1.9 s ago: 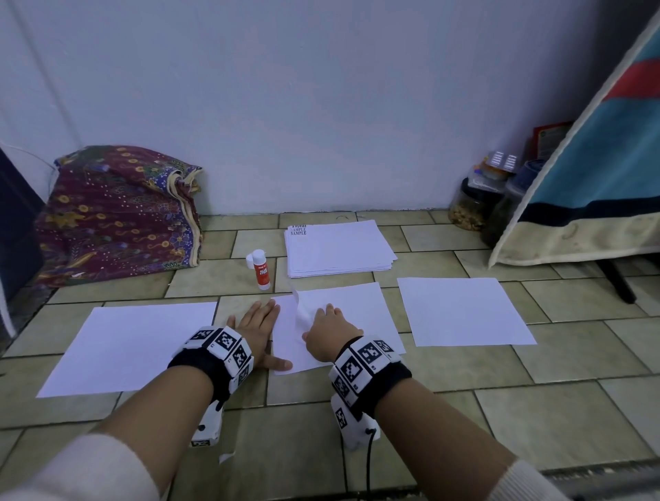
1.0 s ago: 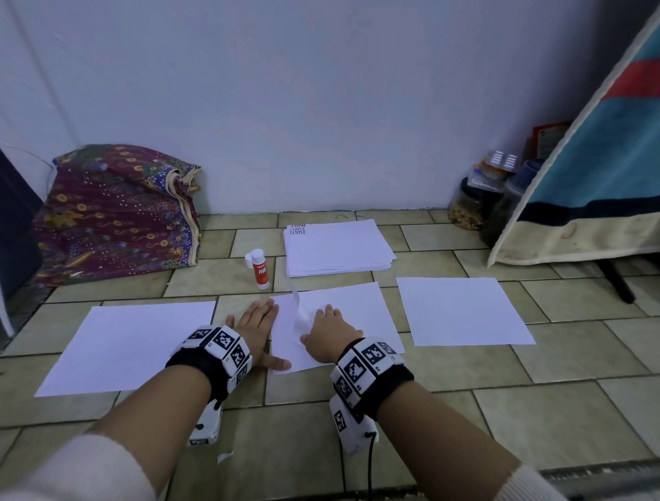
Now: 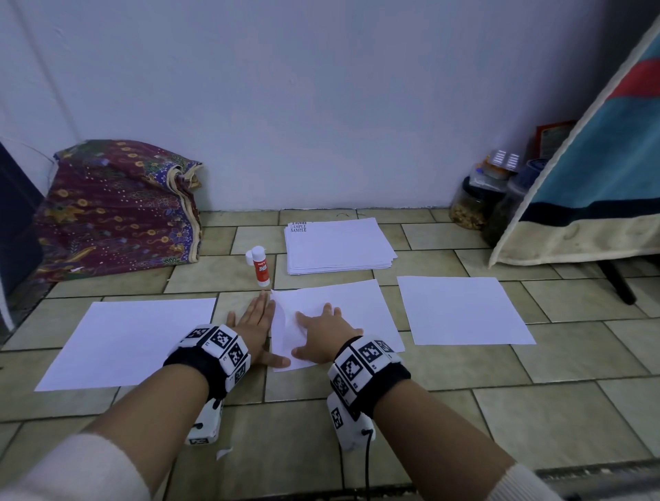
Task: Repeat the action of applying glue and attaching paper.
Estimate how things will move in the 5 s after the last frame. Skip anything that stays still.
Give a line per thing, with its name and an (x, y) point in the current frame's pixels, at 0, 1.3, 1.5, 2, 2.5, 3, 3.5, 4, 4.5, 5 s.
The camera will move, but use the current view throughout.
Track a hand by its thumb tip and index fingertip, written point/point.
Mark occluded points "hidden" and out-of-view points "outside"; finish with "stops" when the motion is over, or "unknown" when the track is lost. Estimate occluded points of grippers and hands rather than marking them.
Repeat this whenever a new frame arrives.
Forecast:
left hand: (286, 363)/(268, 301) (282, 374)/(271, 298) (285, 362)/(271, 296) (281, 366)/(269, 294) (279, 365)/(278, 295) (279, 364)/(273, 294) (286, 365)/(266, 286) (285, 365)/(267, 298) stops
right hand: (293, 351)/(299, 312) (283, 342)/(302, 317) (285, 342)/(303, 317) (294, 332)/(307, 318) (305, 327)/(305, 305) (297, 346)/(311, 297) (304, 350)/(309, 298) (311, 350)/(313, 298) stops

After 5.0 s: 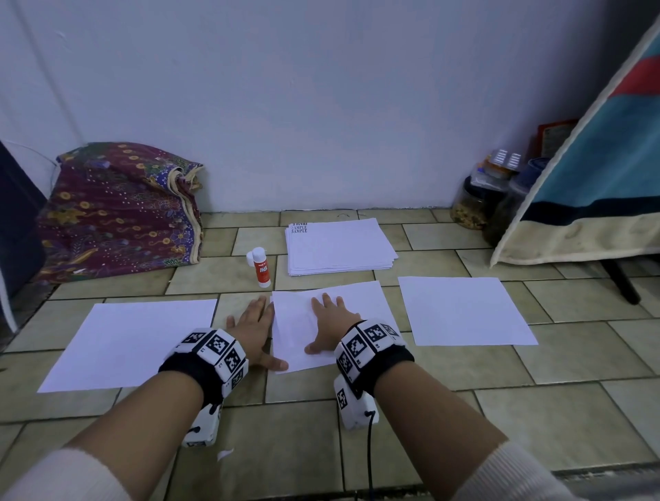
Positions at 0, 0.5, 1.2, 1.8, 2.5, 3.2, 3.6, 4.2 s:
white paper sheet: (335, 324) (335, 324) (335, 324) (337, 324) (331, 327) (325, 354) (321, 356) (320, 356)
left hand: (284, 367)/(270, 300) (284, 368)/(271, 301) (283, 370)/(271, 300) (292, 358)/(277, 297) (292, 356)/(275, 297) (313, 344)/(308, 322) (299, 352)/(279, 299) (299, 342)/(276, 313)
right hand: (307, 351)/(315, 298) (304, 353)/(314, 299) (290, 342)/(314, 297) (304, 340)/(308, 305) (349, 314)/(357, 286) (330, 324)/(329, 302) (312, 328)/(300, 302) (331, 316)/(337, 298)

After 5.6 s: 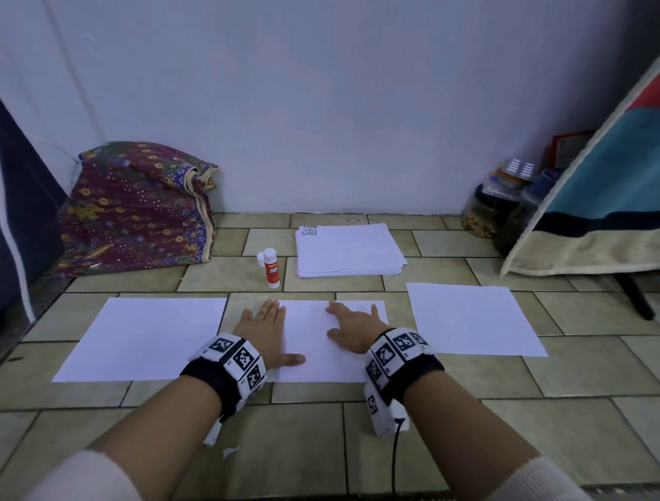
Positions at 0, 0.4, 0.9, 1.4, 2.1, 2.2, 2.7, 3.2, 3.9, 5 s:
white paper sheet: (328, 340) (326, 339) (324, 347) (319, 361) (319, 361) (320, 361) (314, 362) (334, 349) (342, 343) (367, 254)
left hand: (302, 355)/(280, 303) (299, 356)/(279, 304) (320, 354)/(312, 322) (302, 387)/(292, 299) (306, 359)/(292, 292) (306, 359)/(291, 293) (314, 333)/(281, 309) (297, 351)/(301, 318) (288, 378)/(287, 309) (303, 363)/(277, 304)
right hand: (331, 327)/(327, 306) (353, 341)/(364, 308) (335, 330)/(352, 315) (309, 364)/(302, 311) (337, 352)/(337, 305) (348, 348)/(350, 308) (321, 342)/(342, 316) (339, 322)/(332, 310) (367, 364)/(377, 295) (419, 270)/(403, 252)

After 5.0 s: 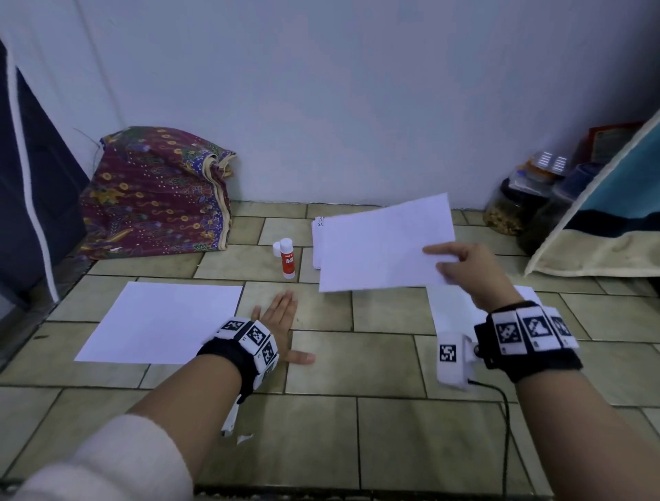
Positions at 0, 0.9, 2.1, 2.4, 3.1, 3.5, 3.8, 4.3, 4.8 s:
red and white glue stick: (288, 259) (288, 259) (288, 259) (288, 259) (288, 259) (288, 259) (288, 259) (365, 271) (356, 272)
white paper sheet: (387, 248) (358, 239) (367, 239) stops
white paper sheet: (165, 321) (165, 321) (163, 321) (157, 323) (311, 330) (310, 331) (312, 331) stops
left hand: (318, 355)/(292, 295) (311, 360)/(294, 296) (227, 337)/(187, 304) (203, 320)/(202, 309) (350, 354)/(329, 323) (327, 364)/(332, 313) (327, 363)/(325, 320) (336, 359)/(334, 307) (345, 357)/(338, 288)
right hand: (440, 266)/(424, 247) (403, 256)/(392, 246) (400, 382)/(414, 297) (401, 383)/(414, 297) (386, 353)/(411, 309) (321, 263)/(327, 257) (288, 258)/(295, 250) (358, 275)/(362, 255) (350, 280)/(353, 266)

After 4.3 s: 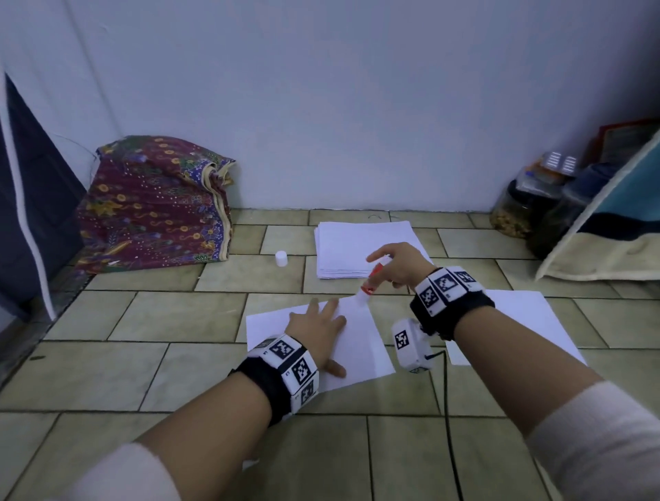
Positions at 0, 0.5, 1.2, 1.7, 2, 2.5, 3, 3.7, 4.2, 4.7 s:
red and white glue stick: (371, 281) (362, 282) (381, 324) (408, 311) (388, 288) (345, 288) (382, 351) (403, 301) (365, 284) (385, 323)
white paper sheet: (318, 344) (320, 348) (321, 349) (321, 367) (336, 367) (337, 367) (338, 366) (340, 353) (333, 360) (334, 359)
left hand: (344, 374)/(340, 319) (353, 372)/(343, 298) (352, 366)/(344, 300) (343, 353)/(339, 304) (344, 353)/(322, 309) (345, 351)/(325, 304) (340, 366)/(324, 305) (350, 351)/(357, 322) (350, 349)/(345, 307) (350, 349)/(345, 303)
right hand: (364, 286)/(368, 264) (356, 290)/(359, 275) (380, 335)/(375, 320) (409, 299)/(411, 305) (382, 283)/(394, 279) (349, 290)/(345, 277) (383, 353)/(379, 347) (403, 295)/(406, 294) (367, 285)/(365, 275) (386, 325)/(383, 314)

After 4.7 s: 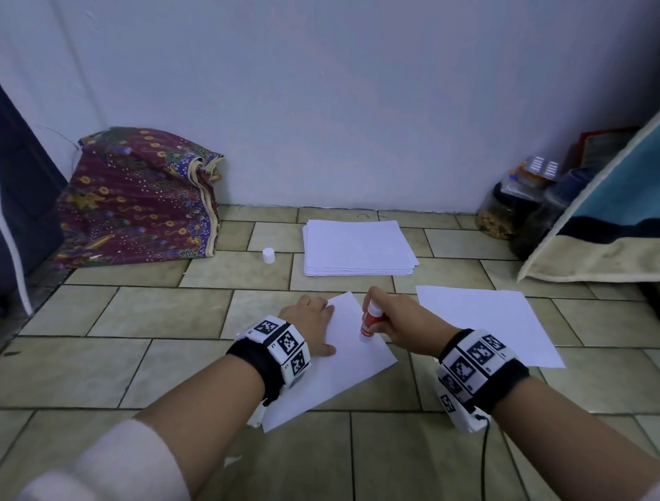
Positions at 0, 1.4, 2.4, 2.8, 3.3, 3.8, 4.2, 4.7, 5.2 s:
red and white glue stick: (370, 320) (346, 293) (404, 295) (317, 267) (277, 265) stops
white paper sheet: (320, 356) (340, 363) (337, 346) (334, 337) (342, 335) (342, 335) (342, 335) (342, 335) hidden
white paper sheet: (487, 324) (487, 324) (487, 324) (487, 324) (487, 324) (487, 324) (492, 318) (377, 329) (373, 335)
left hand: (336, 346)/(332, 301) (330, 356)/(321, 305) (297, 347)/(299, 304) (299, 352)/(287, 303) (296, 352)/(288, 302) (297, 357)/(286, 302) (310, 366)/(294, 305) (322, 361)/(309, 304) (317, 372)/(306, 303)
right hand: (371, 323)/(369, 311) (349, 297)/(342, 283) (406, 299)/(416, 291) (314, 274)/(317, 259) (279, 273)/(285, 252) (399, 323)/(419, 278) (437, 321)/(449, 303) (319, 345)/(342, 315) (325, 326)/(343, 311)

